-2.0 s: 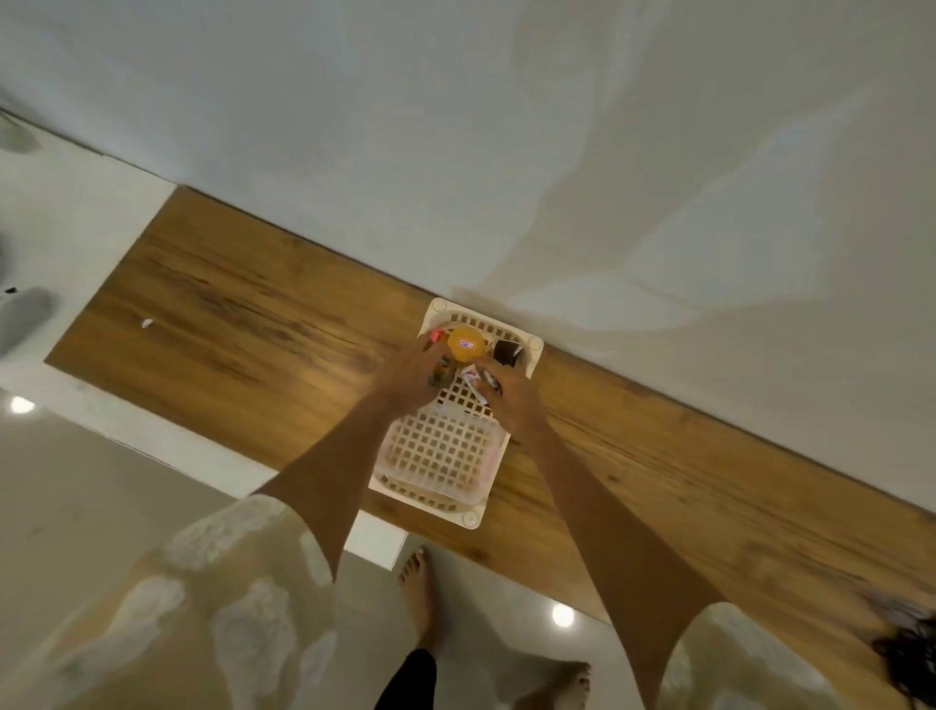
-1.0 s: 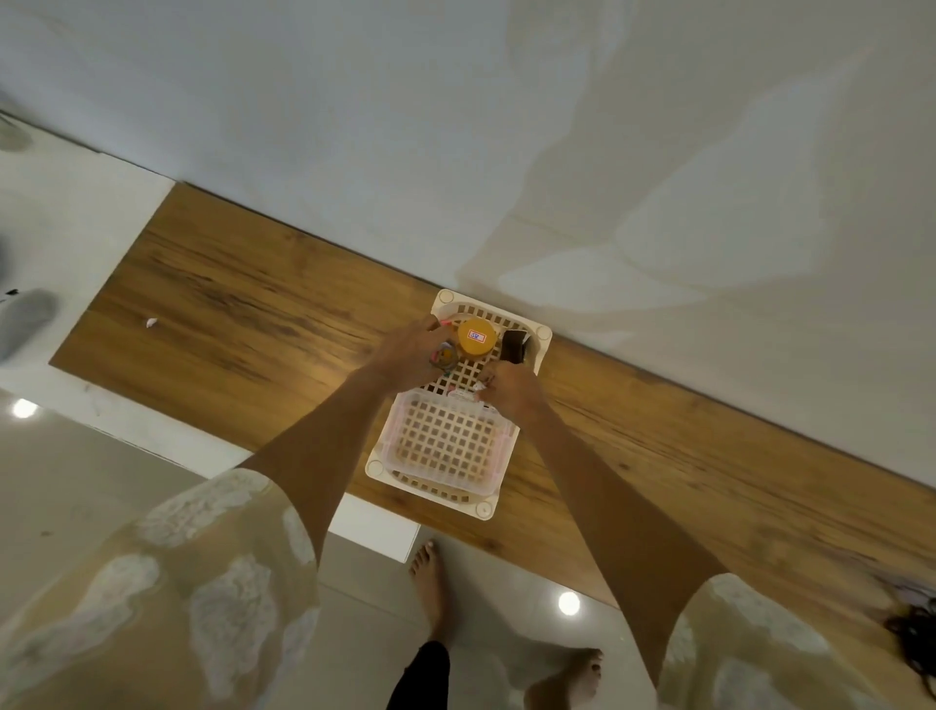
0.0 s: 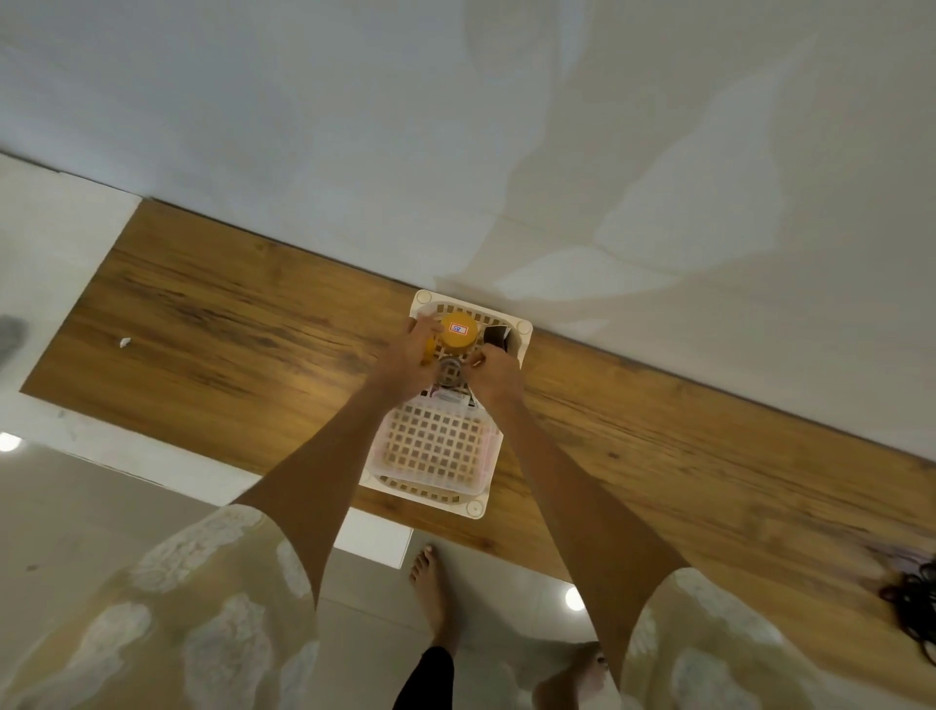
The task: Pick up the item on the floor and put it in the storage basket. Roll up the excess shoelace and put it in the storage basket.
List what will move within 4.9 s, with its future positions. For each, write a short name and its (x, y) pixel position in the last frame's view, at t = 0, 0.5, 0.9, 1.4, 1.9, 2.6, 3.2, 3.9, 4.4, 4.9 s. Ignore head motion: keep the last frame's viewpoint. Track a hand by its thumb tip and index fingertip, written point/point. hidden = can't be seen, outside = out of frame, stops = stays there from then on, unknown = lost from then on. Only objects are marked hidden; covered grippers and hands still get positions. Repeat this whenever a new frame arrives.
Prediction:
black shoelace: (914, 603) (914, 603) (914, 603) (914, 603) (916, 591) outside outside outside outside outside
left hand: (439, 358)/(440, 326) (452, 360)/(462, 340) (701, 499)/(706, 482) (916, 616)/(922, 598) (918, 566)/(927, 548) outside outside outside outside outside
right hand: (466, 365)/(464, 365) (490, 360)/(485, 357) (742, 508)/(729, 488) outside outside outside outside unknown

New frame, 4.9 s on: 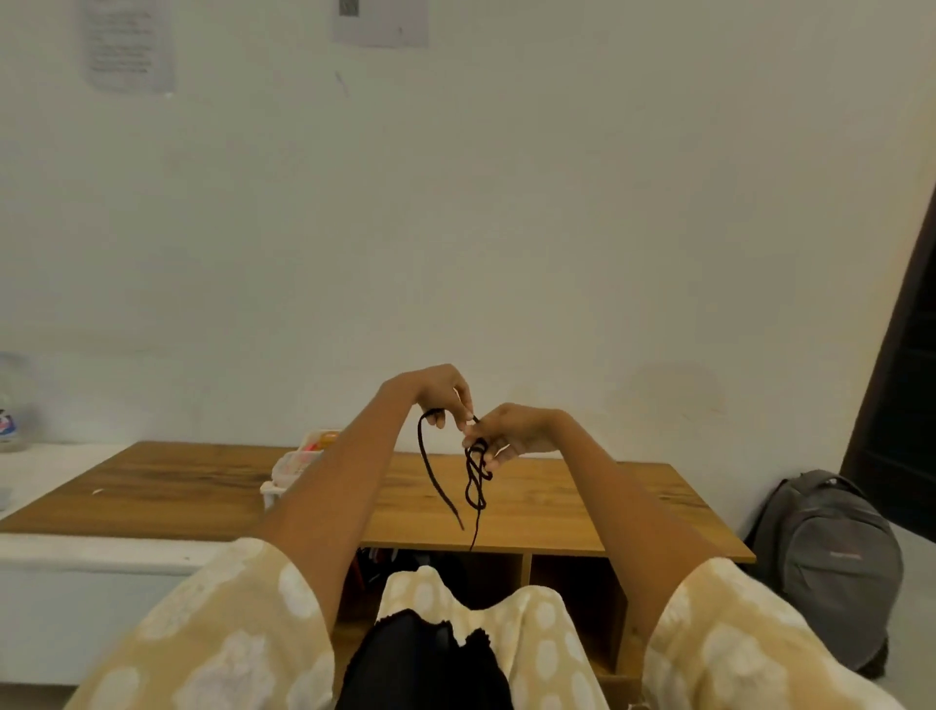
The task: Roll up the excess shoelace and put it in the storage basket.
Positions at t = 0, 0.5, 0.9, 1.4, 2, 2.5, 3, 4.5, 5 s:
black shoelace: (475, 461) (478, 452) (517, 419) (515, 410) (507, 413) (463, 372) (454, 379) (443, 366) (450, 391)
left hand: (470, 419)/(467, 416) (489, 414)/(467, 422) (474, 356)/(460, 376) (461, 344)/(454, 366) (454, 386)/(471, 367) (461, 342)/(479, 340) (456, 365)/(476, 365) (447, 371)/(450, 349) (446, 366)/(475, 379)
right hand: (464, 435)/(463, 450) (468, 431)/(468, 455) (504, 381)/(503, 401) (494, 361)/(493, 367) (461, 354)/(467, 375) (467, 376)/(460, 396) (461, 324)/(474, 346) (459, 401)/(449, 415) (460, 334)/(467, 353)

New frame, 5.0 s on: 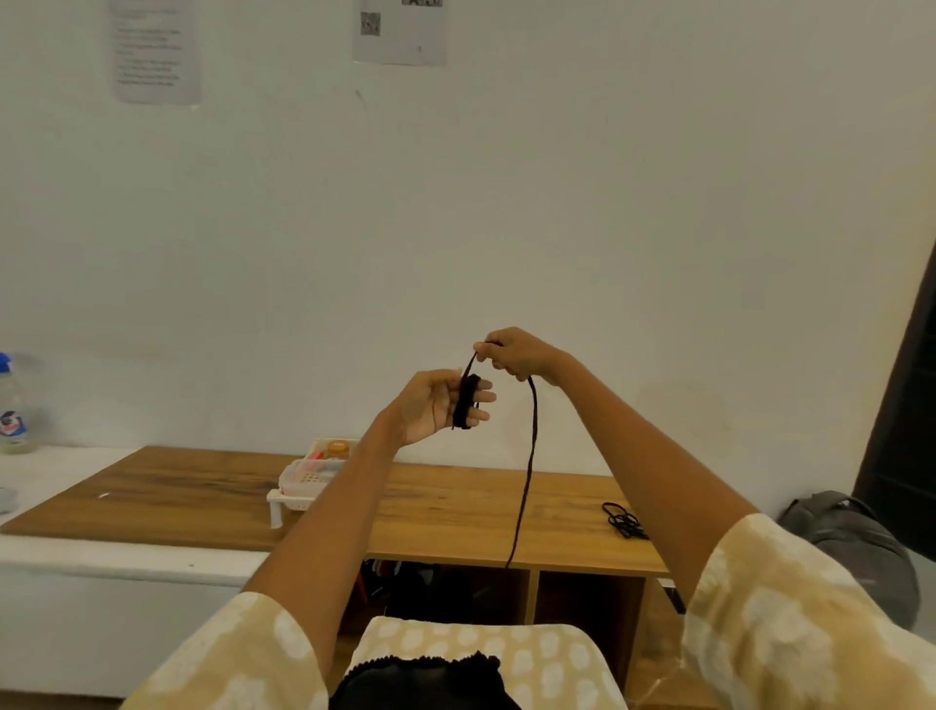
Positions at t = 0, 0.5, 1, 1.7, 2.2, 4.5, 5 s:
black shoelace: (465, 400) (446, 383) (463, 374) (472, 403) (473, 393) (311, 487) (311, 487)
left hand: (462, 375)/(489, 389) (442, 347)/(461, 367) (449, 331)/(486, 358) (470, 356)/(498, 398) (472, 370)/(480, 380) (364, 433)/(366, 443) (562, 498)/(568, 511)
right hand: (476, 344)/(482, 363) (461, 400)/(464, 421) (488, 370)/(486, 382) (471, 359)/(501, 381) (480, 390)/(467, 400) (367, 446)/(367, 449) (577, 507)/(576, 511)

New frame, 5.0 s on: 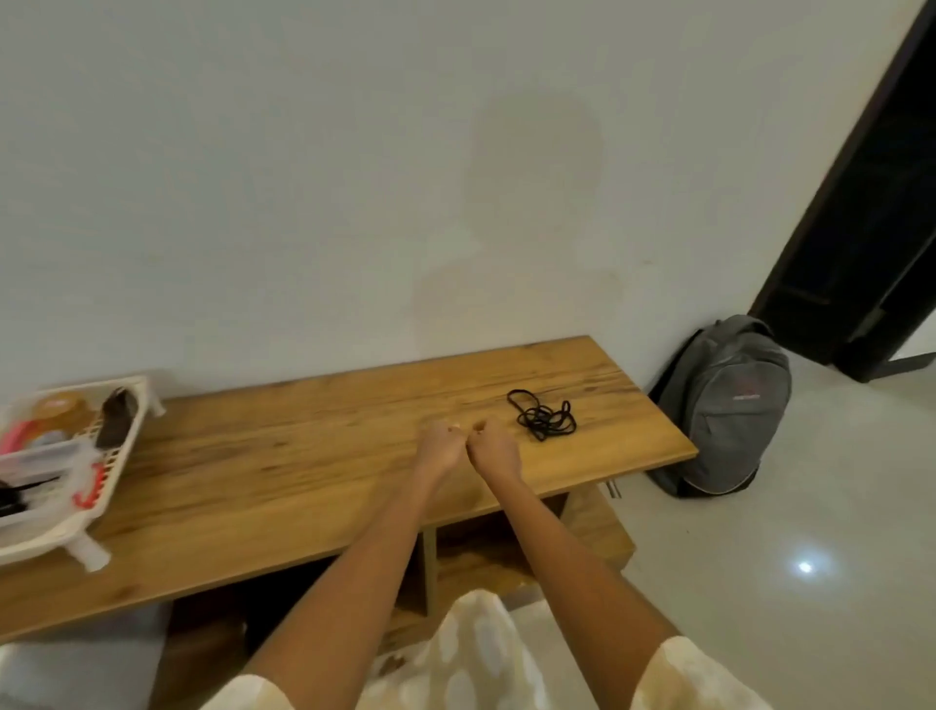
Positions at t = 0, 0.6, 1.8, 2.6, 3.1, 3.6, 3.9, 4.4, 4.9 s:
black shoelace: (543, 416) (530, 409) (363, 195) (362, 170) (142, 284) (206, 331) (211, 291) (216, 330) (246, 303)
left hand: (453, 429)/(464, 449) (487, 421)/(496, 415) (132, 79)/(215, 222) outside/(45, 204) outside outside outside outside outside
right hand: (476, 434)/(475, 433) (529, 417)/(531, 429) (300, 60)/(313, 186) (334, 52)/(315, 35) outside (185, 225)/(218, 246) (56, 102)/(110, 136) outside/(20, 171) outside

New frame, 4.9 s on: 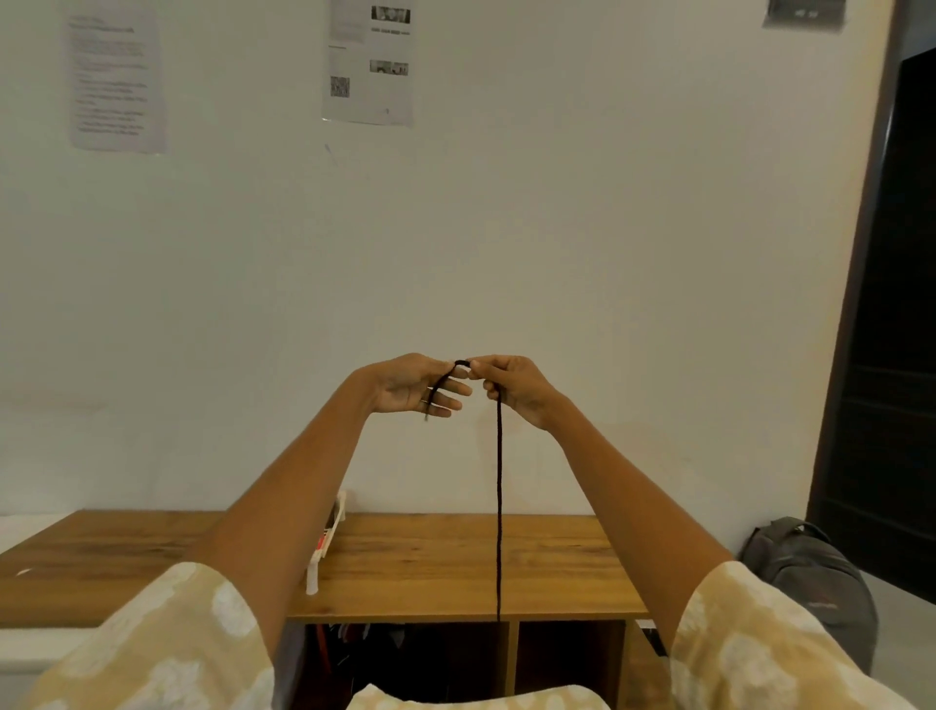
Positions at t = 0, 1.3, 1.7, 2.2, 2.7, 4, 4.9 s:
black shoelace: (499, 410) (455, 376) (455, 376) (441, 368) (455, 394) (419, 394) (443, 428)
left hand: (454, 365)/(468, 380) (453, 357)/(462, 344) (447, 390)/(475, 364) (434, 383)/(448, 352) (440, 415)/(476, 382) (403, 363)/(431, 376) (437, 378)/(472, 418)
right hand: (473, 365)/(464, 366) (465, 384)/(471, 409) (453, 328)/(464, 352) (460, 397)/(456, 417) (455, 333)/(467, 349) (432, 411)/(440, 421) (443, 400)/(464, 412)

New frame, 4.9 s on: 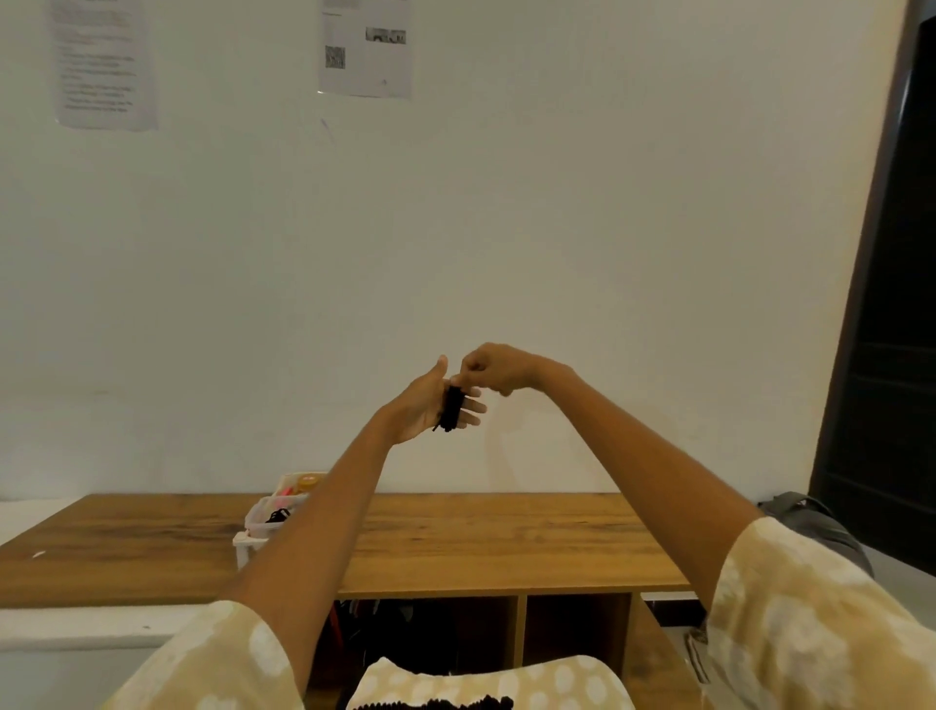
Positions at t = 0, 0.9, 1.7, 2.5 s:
black shoelace: (452, 407) (453, 403) (420, 431) (308, 500)
left hand: (445, 357)/(481, 396) (426, 371)/(445, 393) (415, 439)/(407, 435) (303, 497)/(293, 505)
right hand: (452, 378)/(473, 390) (460, 387)/(442, 380) (431, 423)/(424, 419) (320, 493)/(321, 495)

